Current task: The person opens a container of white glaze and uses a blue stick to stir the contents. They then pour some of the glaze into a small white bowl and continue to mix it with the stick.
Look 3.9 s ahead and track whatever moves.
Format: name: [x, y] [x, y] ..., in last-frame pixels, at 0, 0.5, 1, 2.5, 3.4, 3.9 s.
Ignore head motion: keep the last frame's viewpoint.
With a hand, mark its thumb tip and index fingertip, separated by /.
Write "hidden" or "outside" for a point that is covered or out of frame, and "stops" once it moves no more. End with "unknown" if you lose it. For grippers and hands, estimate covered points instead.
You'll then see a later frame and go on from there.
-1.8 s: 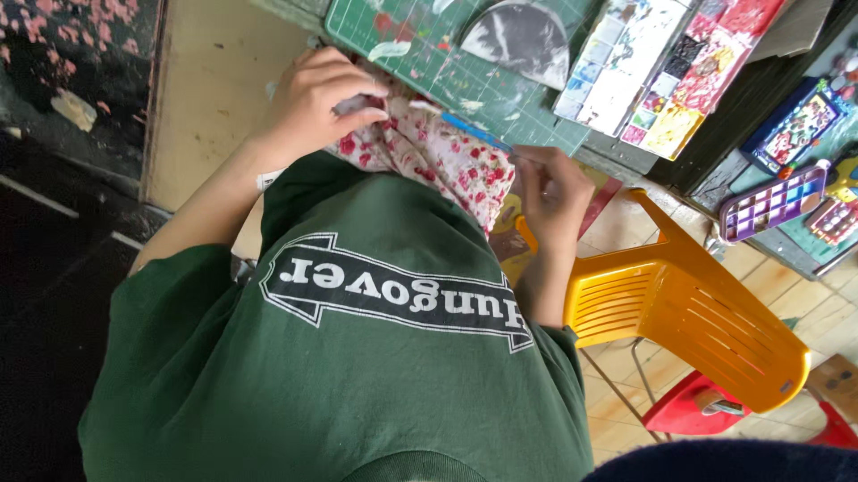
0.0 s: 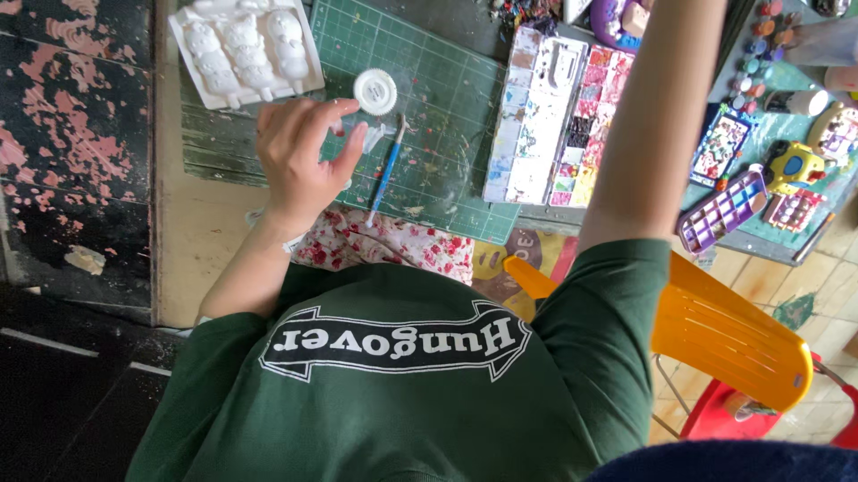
large translucent glaze jar: hidden hidden [610, 136] [434, 204] [418, 207] [406, 204]
large white jar lid: hidden hidden [689, 147] [455, 207] [421, 217] [410, 213]
left hand: [359, 123]/[351, 110] [345, 120]/[337, 103] [439, 217]/[422, 172] [350, 152]/[348, 127] [420, 239]/[437, 164] [408, 241]/[422, 170]

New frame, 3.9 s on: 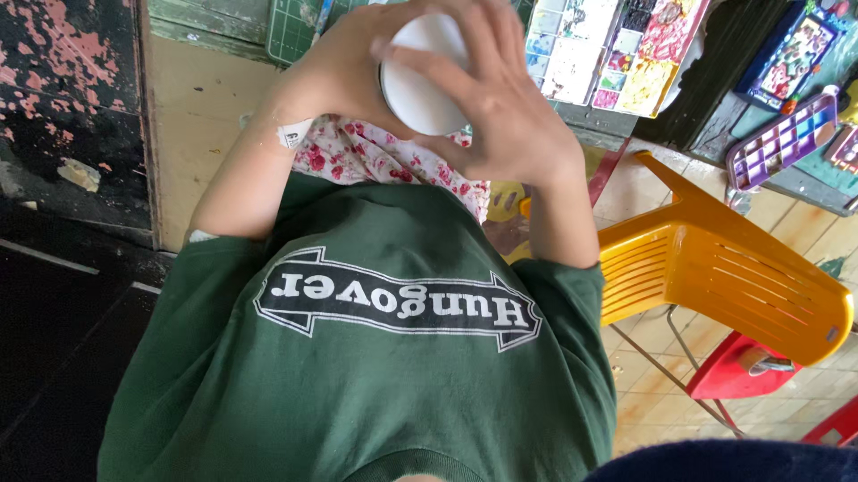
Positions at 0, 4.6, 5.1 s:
right hand: [418, 140]/[406, 41] [401, 91]/[432, 18] [399, 85]/[432, 11]

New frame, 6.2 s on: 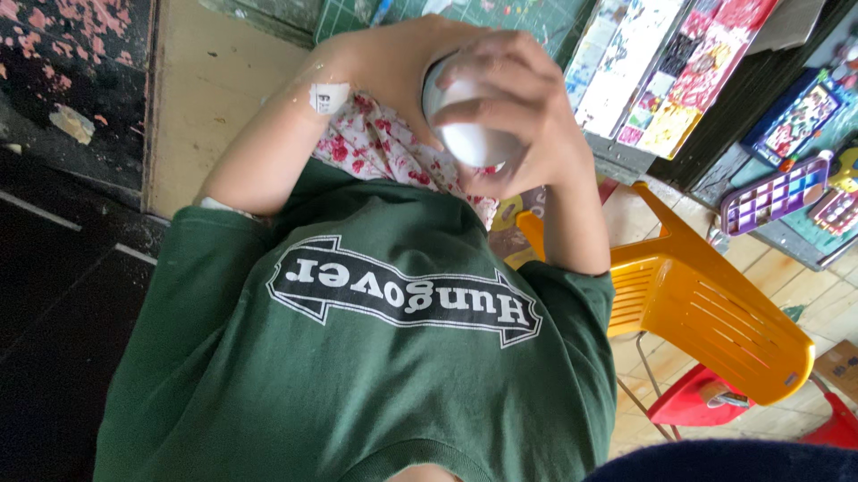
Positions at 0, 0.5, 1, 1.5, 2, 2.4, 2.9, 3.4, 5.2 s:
large translucent glaze jar: [466, 107] [439, 151] [455, 119] [411, 126] [450, 94] [455, 88] [462, 83] stops
large white jar lid: [477, 118] [516, 140] [534, 101] [508, 140] [539, 59] [533, 49] [533, 49] [533, 49] hidden
left hand: [434, 153]/[497, 67] [419, 161]/[495, 121] [451, 159]/[487, 98] [402, 151]/[427, 107] [431, 147]/[464, 45] [432, 147]/[455, 32] [440, 142]/[460, 33] [427, 140]/[438, 36] [446, 135]/[452, 24]
right hand: [463, 164]/[445, 123] [497, 195]/[503, 144] [520, 146]/[540, 41] [500, 179]/[516, 141] [493, 88]/[559, 69] [482, 150]/[490, 140] [478, 140]/[478, 129] [491, 119]/[493, 119] [507, 38]/[511, 28]

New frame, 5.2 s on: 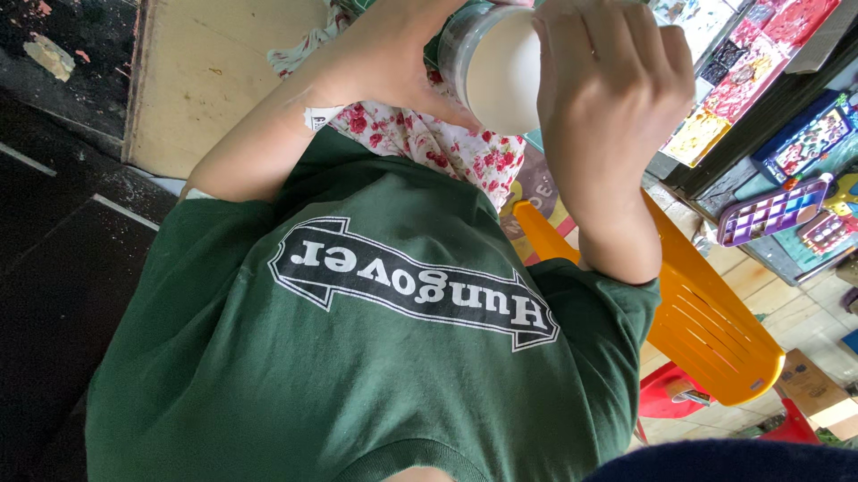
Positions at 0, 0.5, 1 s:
right hand: [553, 31]/[561, 20] [553, 42]/[561, 33] [524, 49]/[515, 30]

